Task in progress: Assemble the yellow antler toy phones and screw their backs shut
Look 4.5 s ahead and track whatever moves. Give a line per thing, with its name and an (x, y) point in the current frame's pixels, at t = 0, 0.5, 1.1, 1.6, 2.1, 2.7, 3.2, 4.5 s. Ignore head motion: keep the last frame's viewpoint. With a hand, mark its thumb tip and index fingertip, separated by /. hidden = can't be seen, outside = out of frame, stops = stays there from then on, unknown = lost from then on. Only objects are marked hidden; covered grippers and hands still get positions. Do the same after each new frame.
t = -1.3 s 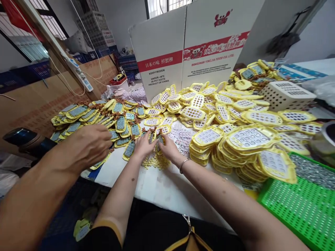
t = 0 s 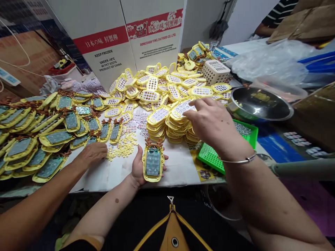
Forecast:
yellow antler phone back shell with circuit board: (153, 162) (148, 162) (144, 173) (151, 178) (147, 175) (157, 179) (162, 153) (168, 162)
yellow phone front shell with keypad: (184, 108) (180, 112) (170, 169) (177, 174) (187, 170) (182, 169) (172, 161) (168, 167)
left hand: (140, 144)/(163, 149) (135, 144)/(158, 148) (131, 153)/(160, 163) (138, 155)/(167, 169) (136, 151)/(165, 162) (143, 154)/(172, 158) (171, 153)/(165, 142) (173, 167)/(168, 156)
right hand: (191, 115)/(188, 121) (189, 128)/(177, 127) (181, 187)/(174, 182) (200, 171)/(175, 156) (203, 174)/(175, 158) (195, 176)/(171, 159) (174, 169)/(170, 149) (170, 174)/(166, 169)

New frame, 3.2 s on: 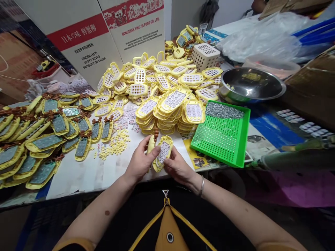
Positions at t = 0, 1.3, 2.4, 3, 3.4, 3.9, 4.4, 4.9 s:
yellow antler phone back shell with circuit board: (151, 147) (157, 155) (167, 148) (158, 151) (156, 153) (155, 150) (161, 149) (172, 149)
yellow phone front shell with keypad: (163, 153) (158, 160) (168, 152) (157, 161) (154, 160) (152, 157) (162, 158) (172, 154)
left hand: (160, 145)/(155, 135) (161, 160)/(157, 149) (163, 154)/(164, 146) (156, 143)/(157, 140) (146, 145)/(152, 143) (141, 138)/(153, 138) (162, 145)/(163, 139) (167, 158)/(167, 147)
right hand: (163, 161)/(160, 142) (160, 167)/(156, 162) (170, 154)/(167, 143) (160, 158)/(156, 150) (159, 165)/(157, 157) (157, 170)/(159, 145) (166, 157)/(161, 150) (172, 154)/(169, 148)

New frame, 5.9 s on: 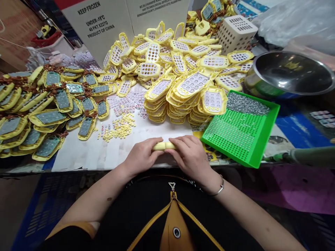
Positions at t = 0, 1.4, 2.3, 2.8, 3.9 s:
yellow antler phone back shell with circuit board: (164, 145) (168, 149) (187, 142) (187, 143) (189, 147)
grey electric screwdriver: (309, 156) (309, 156) (329, 134) outside hidden
left hand: (160, 151)/(165, 142) (166, 156)/(168, 142) (192, 137)/(190, 130) (192, 137)/(190, 133) (198, 141)/(195, 137)
right hand: (167, 151)/(168, 141) (172, 160)/(171, 150) unknown

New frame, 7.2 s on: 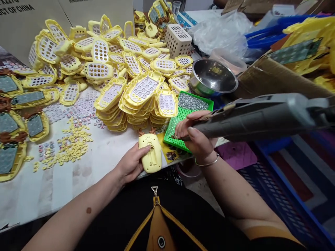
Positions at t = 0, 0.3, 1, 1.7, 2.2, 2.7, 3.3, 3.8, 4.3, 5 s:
grey electric screwdriver: (254, 119) (235, 118) (247, 169) (248, 169) (266, 133) (257, 129) (254, 134) (241, 182) (232, 189) (237, 182)
right hand: (188, 131)/(189, 120) (178, 131)/(180, 119) (200, 175)/(198, 156) (176, 179)/(178, 167) (201, 139)/(202, 125) (192, 138)/(192, 123) (190, 140)/(190, 127) (188, 189)/(186, 172) (171, 193)/(169, 177) (176, 194)/(175, 179)

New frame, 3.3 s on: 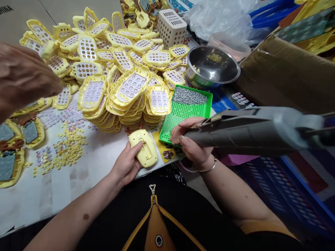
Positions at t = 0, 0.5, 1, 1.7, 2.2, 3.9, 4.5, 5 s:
yellow antler phone back shell with circuit board: (143, 148) (144, 149) (144, 149) (144, 150) (120, 187) hidden hidden hidden
grey electric screwdriver: (251, 132) hidden (196, 223) hidden hidden hidden hidden hidden
left hand: (144, 142)/(142, 135) (145, 143)/(142, 138) (144, 144)/(142, 138) (145, 144)/(142, 138) (109, 201)/(126, 167) unknown
right hand: (180, 141)/(181, 126) (170, 202)/(166, 183) (154, 204)/(150, 187) (158, 205)/(156, 189) (150, 207)/(149, 174) (103, 193)/(106, 187) outside/(124, 226) unknown

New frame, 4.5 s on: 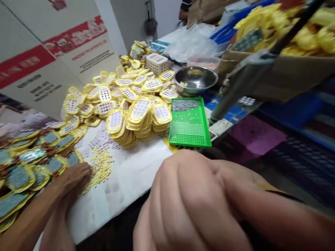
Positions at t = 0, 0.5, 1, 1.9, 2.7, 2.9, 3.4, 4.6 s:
yellow antler phone back shell with circuit board: hidden hidden (116, 181) (92, 186) (121, 217) (127, 216) (120, 183) (137, 174)
yellow phone front shell with keypad: (116, 120) (116, 120) (116, 120) (111, 129) (149, 179) (153, 181) (136, 179) (142, 173)
right hand: (177, 192)/(162, 193) (130, 191)/(147, 195) (115, 186)/(116, 175) (113, 145)/(114, 145) (157, 179)/(137, 168) (161, 192)/(141, 172) (136, 189)/(129, 165) (142, 192)/(134, 157)

